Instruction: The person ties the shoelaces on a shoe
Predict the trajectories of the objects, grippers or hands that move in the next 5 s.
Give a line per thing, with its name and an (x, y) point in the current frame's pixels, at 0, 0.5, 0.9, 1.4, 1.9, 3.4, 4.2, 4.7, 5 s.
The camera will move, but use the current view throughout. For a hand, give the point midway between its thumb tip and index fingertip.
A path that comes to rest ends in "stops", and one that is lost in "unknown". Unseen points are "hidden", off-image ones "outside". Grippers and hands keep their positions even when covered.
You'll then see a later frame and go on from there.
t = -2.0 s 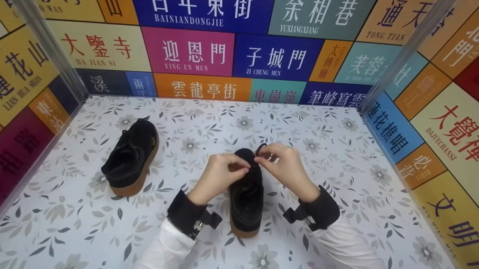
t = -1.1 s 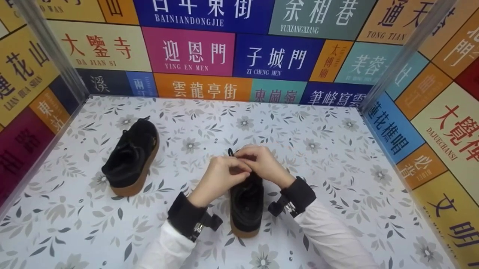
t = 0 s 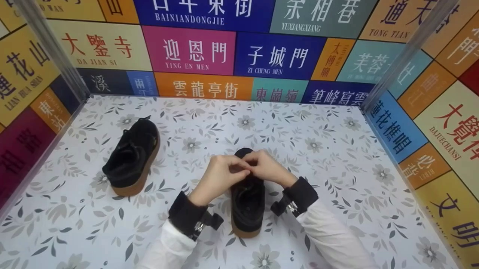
left hand: (254, 166) (255, 163) (254, 160) (254, 160) (255, 159) (233, 166) (235, 170) (232, 163) (237, 161)
right hand: (245, 164) (258, 164) (260, 167) (259, 167) (257, 169) (253, 169) stops

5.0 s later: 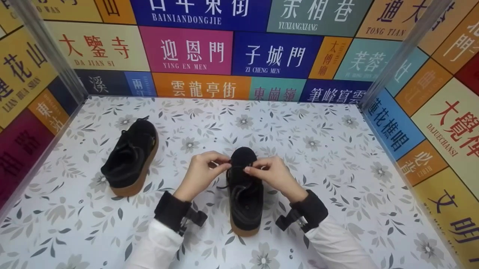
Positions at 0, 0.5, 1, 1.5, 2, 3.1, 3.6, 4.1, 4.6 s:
left hand: (236, 160) (246, 161) (249, 162) (250, 164) stops

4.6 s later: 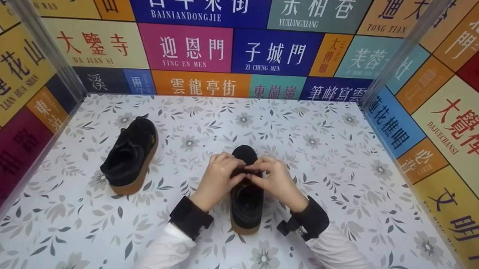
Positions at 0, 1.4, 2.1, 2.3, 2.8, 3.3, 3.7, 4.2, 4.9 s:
left hand: (250, 166) (253, 167) (256, 166) (256, 167) (259, 160) (253, 162) (248, 165) (243, 168) (237, 169)
right hand: (251, 168) (259, 166) (259, 167) (260, 167) (259, 165) (259, 166) (261, 167) (265, 168) (269, 169)

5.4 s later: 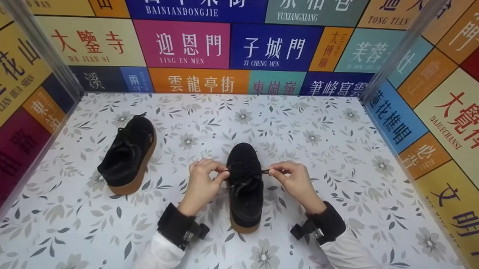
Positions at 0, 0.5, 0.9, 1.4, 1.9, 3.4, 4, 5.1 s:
black shoe with brown sole: (245, 189) (246, 189) (245, 188) (245, 189) (246, 189) (246, 187) (262, 173) (302, 144)
left hand: (234, 168) (232, 169) (230, 171) (231, 173) (236, 172) (242, 184) (258, 171) (276, 154)
right hand: (273, 167) (275, 168) (276, 171) (276, 173) (271, 168) (259, 180) (277, 166) (319, 140)

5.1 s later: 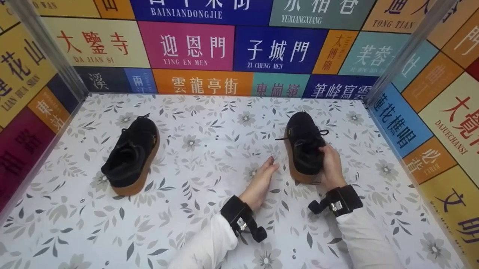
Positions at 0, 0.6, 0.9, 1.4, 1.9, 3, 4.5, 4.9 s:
black shoe with brown sole: (132, 156) (132, 156) (132, 156) (132, 156) (132, 156) (132, 154) (167, 144) (195, 142)
left hand: (279, 157) (276, 158) (277, 158) (250, 152) (176, 157) (130, 170) (166, 152) (196, 153)
right hand: (322, 143) (328, 138) (326, 138) (335, 132) (296, 141) (227, 177) (207, 157) (217, 148)

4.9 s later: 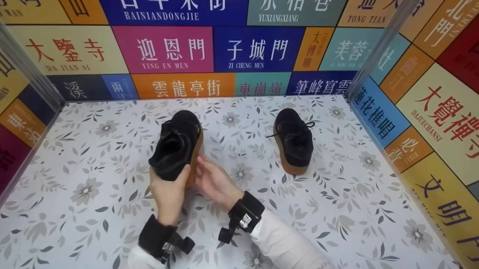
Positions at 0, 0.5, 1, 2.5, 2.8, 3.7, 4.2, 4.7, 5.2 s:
black shoe with brown sole: (177, 147) (207, 152) (224, 165) (228, 185) (228, 186) (229, 189) stops
left hand: (179, 158) (210, 165) (228, 177) (234, 202) (235, 204) (216, 181) (227, 162) (229, 157) (229, 155)
right hand: (201, 152) (220, 159) (238, 172) (247, 194) (247, 195) (252, 174) (238, 159) stops

